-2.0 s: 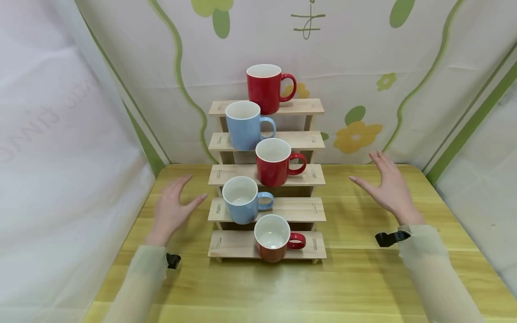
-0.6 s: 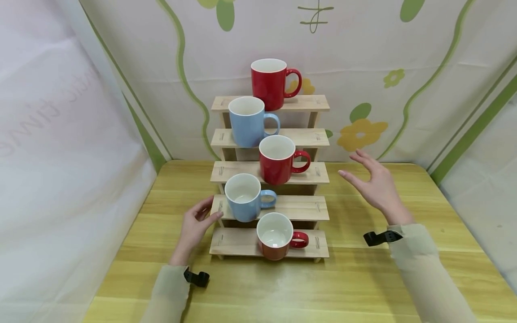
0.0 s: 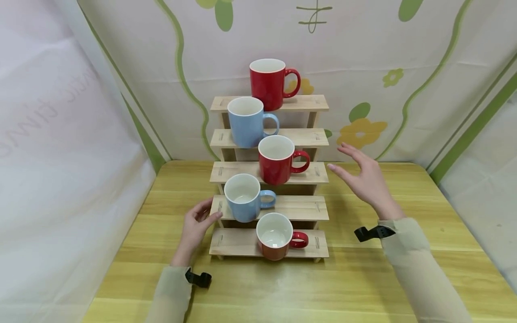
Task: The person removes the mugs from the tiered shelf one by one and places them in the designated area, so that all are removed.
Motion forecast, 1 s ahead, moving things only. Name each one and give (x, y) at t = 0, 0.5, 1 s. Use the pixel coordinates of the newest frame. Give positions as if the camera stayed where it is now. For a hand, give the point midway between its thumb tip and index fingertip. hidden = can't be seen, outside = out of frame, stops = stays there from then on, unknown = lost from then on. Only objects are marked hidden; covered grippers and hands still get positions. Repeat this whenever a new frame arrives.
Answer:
right hand: (336, 156) (323, 119) (311, 84)

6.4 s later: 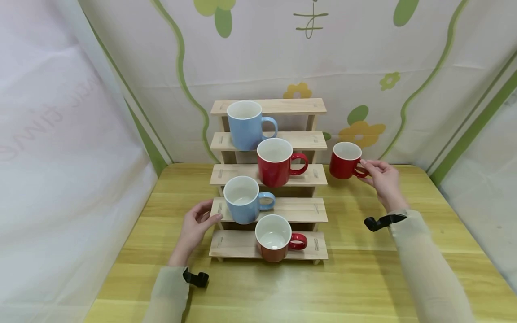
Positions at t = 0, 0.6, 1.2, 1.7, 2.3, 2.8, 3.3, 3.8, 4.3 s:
red mug: (346, 161) (339, 172) stops
right hand: (366, 162) (355, 174) (356, 176) (356, 173) (371, 148) (371, 130) (347, 125) (321, 124) (292, 124)

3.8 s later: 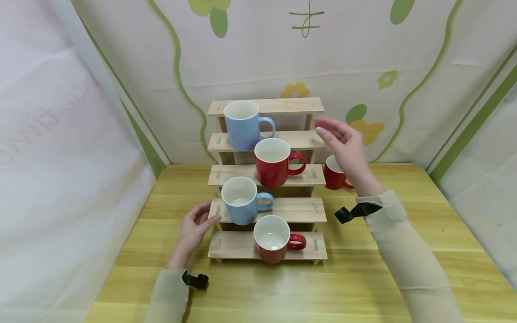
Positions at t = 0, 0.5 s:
right hand: (318, 124) (289, 124)

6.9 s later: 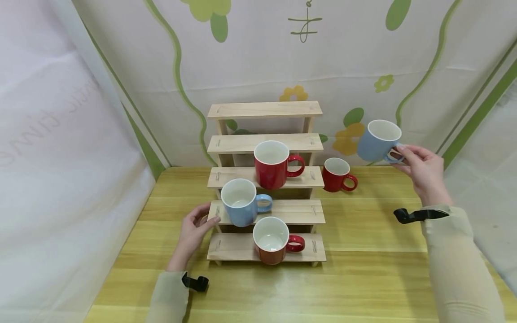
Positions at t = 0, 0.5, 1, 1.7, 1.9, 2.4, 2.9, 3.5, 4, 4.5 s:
light blue mug: (379, 141) (376, 153) (369, 165) (363, 171) stops
right hand: (402, 147) (398, 159) (388, 171) (380, 177) (382, 179) (387, 176) (396, 162) (389, 139) (362, 139) (330, 149)

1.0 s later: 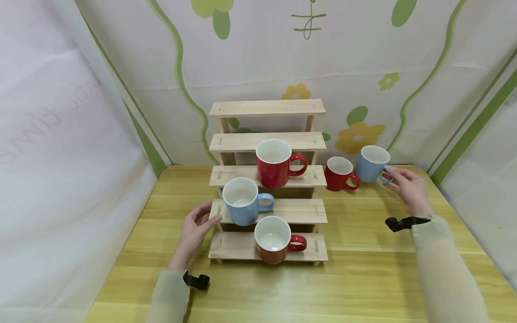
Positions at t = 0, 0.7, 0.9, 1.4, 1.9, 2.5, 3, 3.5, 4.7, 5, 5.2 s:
right hand: (392, 170) (384, 176) (386, 178) (391, 176) (400, 162) (393, 138) (366, 138) (333, 148) (300, 155) (298, 152) (298, 150)

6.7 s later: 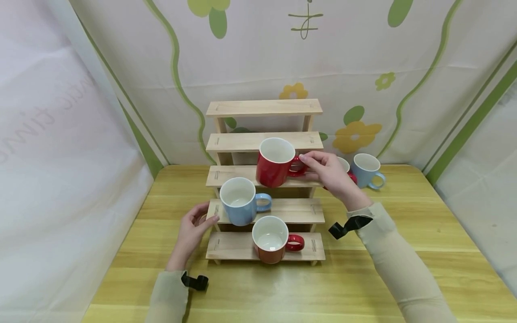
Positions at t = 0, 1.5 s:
red mug: (275, 162) (287, 163)
right hand: (299, 160) (313, 165)

